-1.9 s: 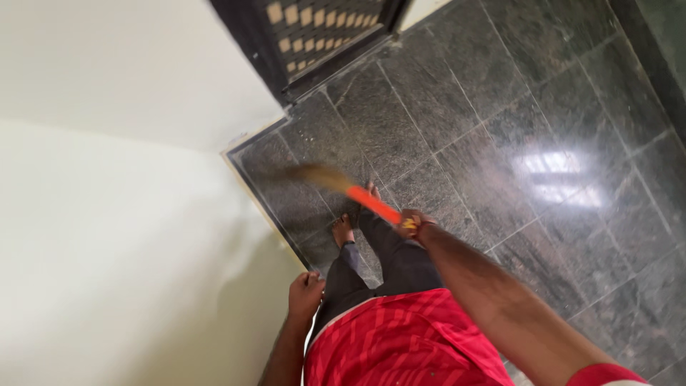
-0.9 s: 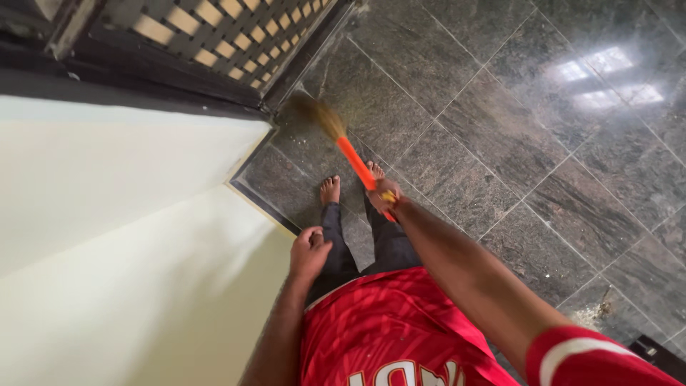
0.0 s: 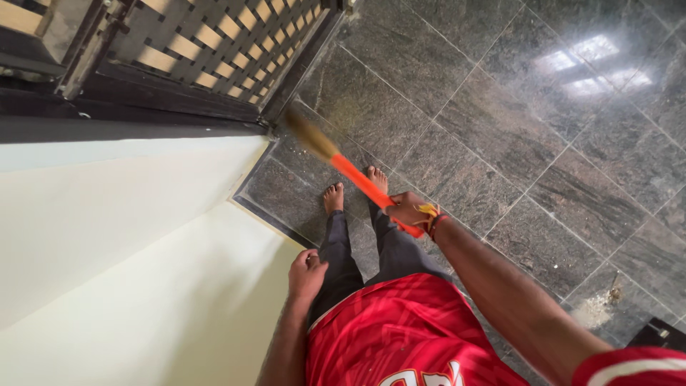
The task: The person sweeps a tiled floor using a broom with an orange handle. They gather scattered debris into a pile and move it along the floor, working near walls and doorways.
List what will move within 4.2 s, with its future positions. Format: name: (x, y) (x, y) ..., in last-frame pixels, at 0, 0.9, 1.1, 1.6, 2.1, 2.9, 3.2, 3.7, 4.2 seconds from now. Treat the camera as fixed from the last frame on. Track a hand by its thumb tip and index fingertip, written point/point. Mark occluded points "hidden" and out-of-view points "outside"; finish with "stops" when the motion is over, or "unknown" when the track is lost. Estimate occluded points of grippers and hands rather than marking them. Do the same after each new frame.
grass broom with orange handle: (342, 163) (347, 168) (381, 137) (340, 188) (455, 170) (431, 158) (532, 171) (444, 58) outside
left hand: (322, 256)/(315, 252) (323, 258)/(315, 251) (313, 261)/(302, 252) (320, 245)/(311, 234) (308, 249)/(299, 240) (322, 200)/(315, 188) (334, 168)/(329, 162) (397, 54)/(380, 32) (352, 34)/(343, 28)
right hand: (385, 211)/(385, 212) (372, 210)/(373, 210) (398, 201)/(397, 202) (386, 230)/(384, 223) (433, 208)/(432, 215) (454, 216)/(453, 205) (499, 205)/(496, 212) (458, 135)/(455, 132) (438, 64)/(433, 67)

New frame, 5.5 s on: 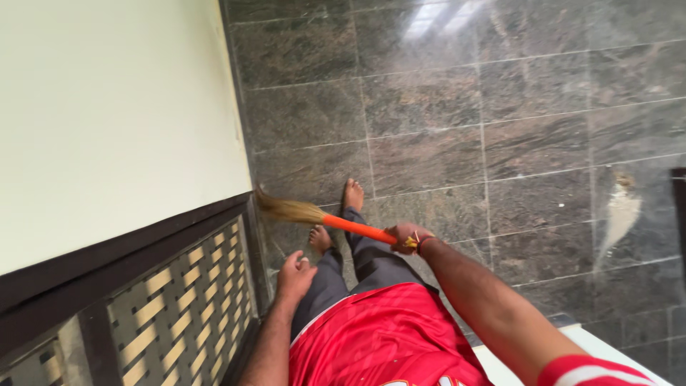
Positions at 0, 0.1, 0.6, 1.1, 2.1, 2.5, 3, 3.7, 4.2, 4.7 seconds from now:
grass broom with orange handle: (331, 221) (340, 213) (455, 138) (337, 154) (350, 97) (286, 129) (281, 73) (269, 27) outside outside
left hand: (312, 263)/(301, 252) (309, 262)/(298, 253) (309, 247)/(295, 238) (305, 220)/(289, 211) (263, 169)/(249, 168) (248, 169)/(237, 169) (239, 171)/(229, 172) (224, 151)/(219, 152) (231, 91)/(222, 96) (224, 19)/(216, 25)
right hand: (394, 247)/(387, 229) (394, 243)/(390, 227) (436, 185)/(437, 189) (395, 199)/(396, 192) (412, 144)/(416, 141) (339, 130)/(344, 127) (344, 106)/(351, 104) (323, 62)/(329, 58) (361, 26)/(367, 23) (381, 9)/(387, 17)

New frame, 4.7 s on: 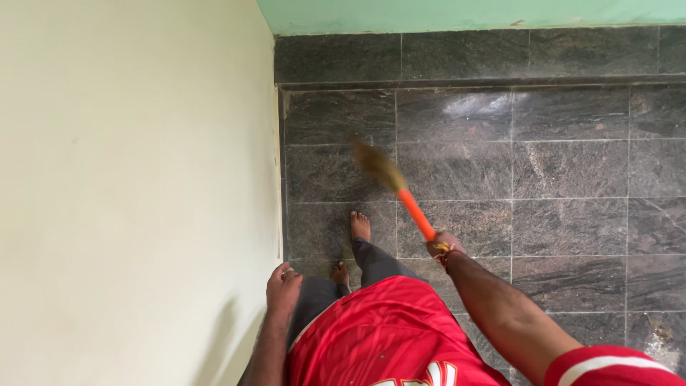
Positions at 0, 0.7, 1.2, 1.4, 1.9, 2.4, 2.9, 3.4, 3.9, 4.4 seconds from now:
grass broom with orange handle: (405, 196) (336, 173) (302, 117) (304, 112) (304, 102) (397, 86) (404, 73) (342, 51) (473, 57) (369, 64)
left hand: (297, 273)/(289, 264) (292, 244)/(285, 234) (265, 209)/(257, 202) (256, 196)/(251, 190) (261, 184)/(255, 179) (264, 174)/(259, 171) (283, 113)/(273, 109) (283, 152)/(274, 148) (269, 145)/(260, 143) (315, 66)/(302, 60)
right hand: (427, 242)/(432, 243) (380, 213)/(382, 204) (330, 159)/(331, 166) (316, 146)/(319, 154) (309, 135)/(311, 139) (397, 123)/(396, 134) (446, 131)/(448, 136) (363, 93)/(363, 96) (450, 116)/(450, 124) (412, 118)/(416, 108)

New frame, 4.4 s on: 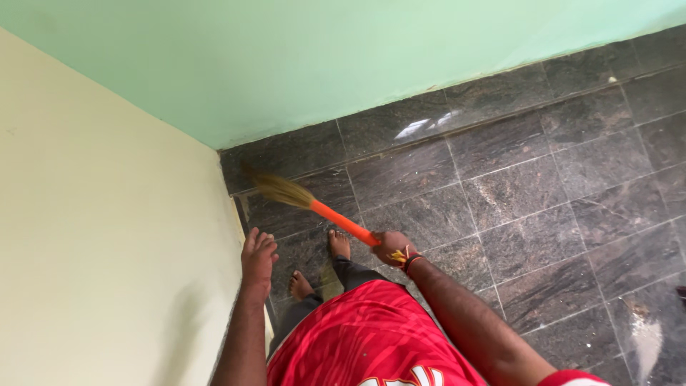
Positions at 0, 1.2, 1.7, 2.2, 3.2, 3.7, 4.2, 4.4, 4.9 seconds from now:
grass broom with orange handle: (319, 207) (257, 168) (342, 156) (396, 161) (434, 171) (361, 208) (432, 180) (385, 192) (449, 206)
left hand: (272, 242)/(256, 229) (233, 208)/(225, 207) (230, 187)/(223, 182) (272, 161)/(263, 151) (258, 205)/(244, 190) (260, 205)/(248, 185) (277, 181)/(272, 171) (308, 156)/(300, 145) (289, 183)/(283, 171)
right hand: (373, 249)/(373, 234) (311, 210)/(318, 196) (364, 230)/(376, 219) (387, 223)/(398, 222) (424, 243)/(436, 245) (399, 258)/(400, 255) (418, 240)/(422, 240) (394, 261)/(399, 262) (430, 251)/(435, 258)

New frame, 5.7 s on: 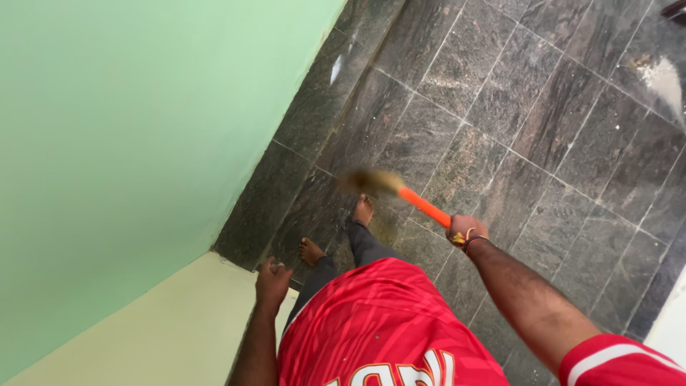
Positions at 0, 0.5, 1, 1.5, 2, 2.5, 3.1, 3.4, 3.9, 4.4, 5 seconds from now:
grass broom with orange handle: (406, 193) (400, 189) (467, 155) (363, 166) (399, 105) (384, 75) (359, 32) (341, 46) (349, 64) (412, 22) (407, 84)
left hand: (288, 268)/(271, 259) (300, 266)/(288, 257) (310, 227)/(300, 220) (316, 218)/(307, 213) (302, 220)/(286, 216) (310, 161)/(291, 153) (296, 160)/(281, 155) (292, 149)/(277, 144) (285, 140)/(270, 134) (300, 149)/(285, 144) (306, 149)/(294, 145)
right hand: (448, 231)/(450, 227) (456, 240)/(459, 229) (478, 216)/(486, 212) (435, 205)/(435, 194) (422, 180)/(425, 173) (399, 134)/(410, 129) (357, 94)/(358, 96) (367, 119)/(366, 112) (377, 129)/(382, 120) (421, 103)/(432, 90) (464, 124)/(459, 119)

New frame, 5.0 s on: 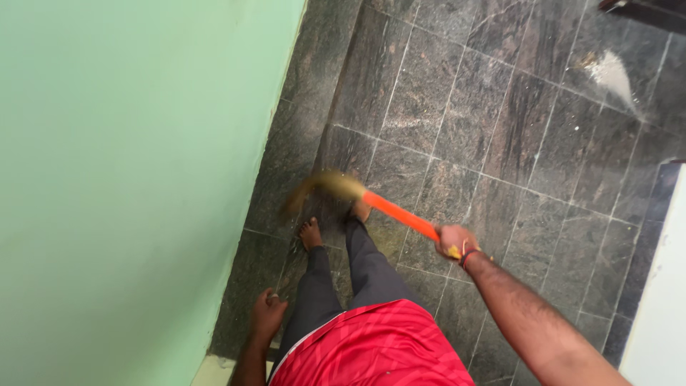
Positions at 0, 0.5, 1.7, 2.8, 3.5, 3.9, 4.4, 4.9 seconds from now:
grass broom with orange handle: (372, 198) (404, 161) (420, 195) (440, 262) (428, 346) (425, 325) (457, 371) (463, 314)
left hand: (283, 298)/(269, 288) (287, 301)/(273, 290) (293, 291)/(277, 281) (373, 207)/(365, 195) (360, 215)/(355, 206) (388, 220)/(385, 207) (475, 285)/(474, 269) (485, 300)/(481, 285)
right hand: (439, 240)/(433, 229) (433, 243)/(440, 222) (474, 237)/(469, 226) (423, 302)/(423, 303) (366, 364)/(362, 365) (380, 362)/(377, 360) (398, 383)/(395, 382) (421, 340)/(424, 338)

